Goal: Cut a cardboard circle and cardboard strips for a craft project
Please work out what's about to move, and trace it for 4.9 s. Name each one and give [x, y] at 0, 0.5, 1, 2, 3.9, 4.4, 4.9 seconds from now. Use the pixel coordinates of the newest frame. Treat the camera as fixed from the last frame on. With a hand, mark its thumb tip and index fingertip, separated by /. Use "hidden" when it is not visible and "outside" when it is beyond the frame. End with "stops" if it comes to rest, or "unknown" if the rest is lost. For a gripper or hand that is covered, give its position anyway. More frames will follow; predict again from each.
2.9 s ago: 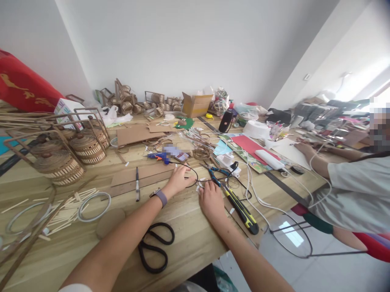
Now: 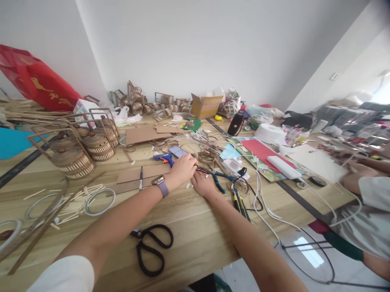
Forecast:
black glue gun cord: [203, 170] [201, 175] [198, 179] stops
bunch of white paper scraps: [190, 185] [193, 199] [199, 201] [198, 205] hidden outside hidden
right hand: [188, 178]/[189, 170] [191, 194]/[191, 187] [205, 182]/[202, 181] [204, 204]/[199, 197] unknown

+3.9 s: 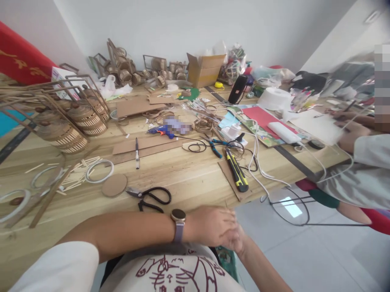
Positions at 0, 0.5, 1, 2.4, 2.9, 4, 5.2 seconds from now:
black-handled scissors: [149, 197] [149, 197] [149, 197] [149, 197] [149, 197] [163, 163] [138, 142]
cardboard circle: [115, 185] [115, 185] [115, 185] [115, 185] [115, 185] [108, 185] [97, 181]
left hand: [237, 234]/[237, 227] [233, 210]/[240, 208] [189, 196]/[192, 195] [173, 189]/[183, 167] [118, 200]/[126, 188] [107, 195]/[111, 189] unknown

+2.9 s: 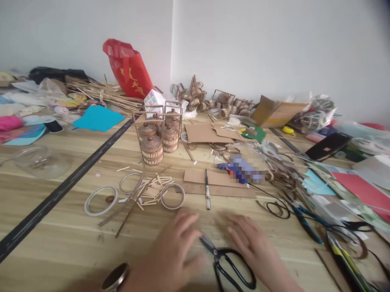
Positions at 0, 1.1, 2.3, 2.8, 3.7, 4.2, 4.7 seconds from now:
black-handled scissors: [224, 261] [247, 227] [248, 210] stops
wide cardboard strip: [213, 178] [213, 178] hidden [208, 163] [261, 248] [253, 238] [250, 245]
left hand: [203, 257]/[205, 238] [176, 229]/[177, 221] unknown
right hand: [227, 230]/[221, 221] [252, 229]/[241, 214] [242, 200]/[235, 192] [243, 200]/[236, 192] [265, 280]/[244, 227] [244, 255]/[237, 224] [231, 254]/[226, 227]

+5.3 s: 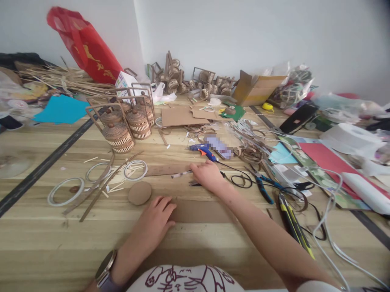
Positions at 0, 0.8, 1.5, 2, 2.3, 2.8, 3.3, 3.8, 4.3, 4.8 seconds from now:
wide cardboard strip: [201, 212] [201, 212] [201, 212] [201, 212] [201, 212] [201, 212] [201, 212] [194, 211] [192, 205] [192, 205]
narrow cardboard strip: [174, 170] [171, 168] [201, 169] [210, 167] [220, 171] [191, 194] [193, 212] [194, 206] [192, 200] [192, 200]
black and clear pen: [188, 172] [196, 167] [234, 177] [243, 186] [263, 204] [237, 218] [224, 224] [226, 218] [224, 212] [231, 213]
thin white tape roll: [135, 170] [135, 170] [169, 162] [175, 163] [167, 147] [154, 154] stops
left hand: [169, 220]/[176, 208] [170, 221]/[177, 210] [171, 215]/[176, 206] [173, 175]/[175, 177] [166, 161]/[167, 162] [158, 169]/[159, 162] [169, 224]/[173, 205] [168, 217]/[172, 203] [168, 208]/[172, 195] [159, 204]/[167, 198]
right hand: [191, 177]/[191, 169] [189, 169]/[187, 162] [237, 174]/[232, 176] [239, 178]/[236, 180] [252, 192]/[249, 194] [230, 206]/[227, 212] [214, 230]/[214, 217] [219, 219]/[215, 212] [218, 209]/[212, 203] [229, 208]/[222, 204]

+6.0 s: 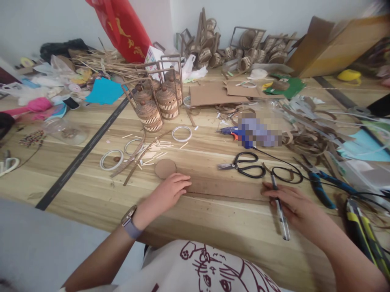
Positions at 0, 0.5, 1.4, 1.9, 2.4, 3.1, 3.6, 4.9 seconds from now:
black and clear pen: [279, 206] [274, 204] [290, 207] [282, 207] [280, 206] stops
right hand: [275, 199]/[261, 195] [272, 198]/[260, 196] [290, 203]/[279, 204] [279, 202]/[270, 201] [280, 202]/[267, 199] stops

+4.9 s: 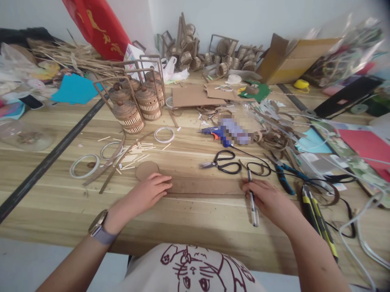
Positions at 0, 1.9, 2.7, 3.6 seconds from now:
left hand: [165, 189]/[172, 187] [179, 192]/[183, 191] unknown

